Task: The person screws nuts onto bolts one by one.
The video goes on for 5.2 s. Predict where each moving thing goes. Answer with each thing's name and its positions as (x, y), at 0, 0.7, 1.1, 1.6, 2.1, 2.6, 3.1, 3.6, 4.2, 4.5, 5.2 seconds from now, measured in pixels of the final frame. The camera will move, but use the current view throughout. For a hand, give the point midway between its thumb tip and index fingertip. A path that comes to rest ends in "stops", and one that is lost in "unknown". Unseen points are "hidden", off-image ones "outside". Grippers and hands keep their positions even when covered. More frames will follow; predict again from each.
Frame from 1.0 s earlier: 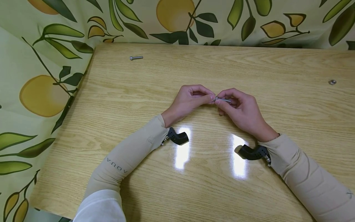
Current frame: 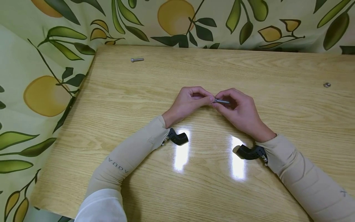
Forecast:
silver socket-head bolt: (221, 101) (221, 102) (220, 101) (221, 94) stops
silver hex nut: (216, 101) (216, 101) (216, 100) (216, 94) stops
left hand: (216, 98) (218, 99) (218, 99) (218, 93) (217, 91) (218, 91) (218, 91) (214, 89) (184, 78) (170, 73) (137, 62)
right hand: (218, 101) (219, 102) (219, 101) (220, 94) (219, 92) (219, 92) (220, 92) (223, 91) (235, 88) (242, 84) (282, 75)

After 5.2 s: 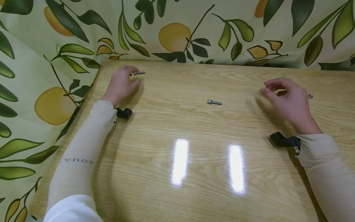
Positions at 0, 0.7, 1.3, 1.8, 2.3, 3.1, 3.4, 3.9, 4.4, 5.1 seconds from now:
silver socket-head bolt: (139, 73) (139, 73) (139, 73) (139, 73) (140, 74) (142, 77) (148, 78) (159, 84) (174, 90) (191, 98)
silver hex nut: (311, 96) hidden hidden (305, 96) (306, 97) (303, 100) (298, 100) (288, 100) (276, 101) (251, 102)
left hand: (139, 74) (133, 72) (135, 72) (136, 72) (136, 73) (137, 77) (144, 78) (155, 82) (170, 90) (186, 97)
right hand: (268, 86) (297, 83) (312, 80) (316, 90) (316, 93) (313, 99) (307, 100) (294, 100) (280, 102) (254, 103)

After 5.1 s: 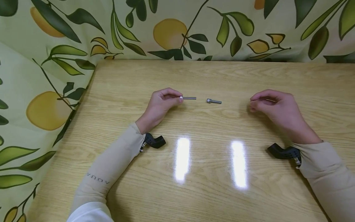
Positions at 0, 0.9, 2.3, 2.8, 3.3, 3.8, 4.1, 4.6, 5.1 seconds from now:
silver socket-head bolt: (189, 98) (204, 102) (217, 106) stops
silver hex nut: (251, 101) (234, 100) (226, 107) stops
left hand: (184, 97) (200, 101) (212, 104) stops
right hand: (255, 101) (237, 100) (229, 108) (228, 109) (228, 109) (227, 109) (227, 108) (228, 106) (227, 109)

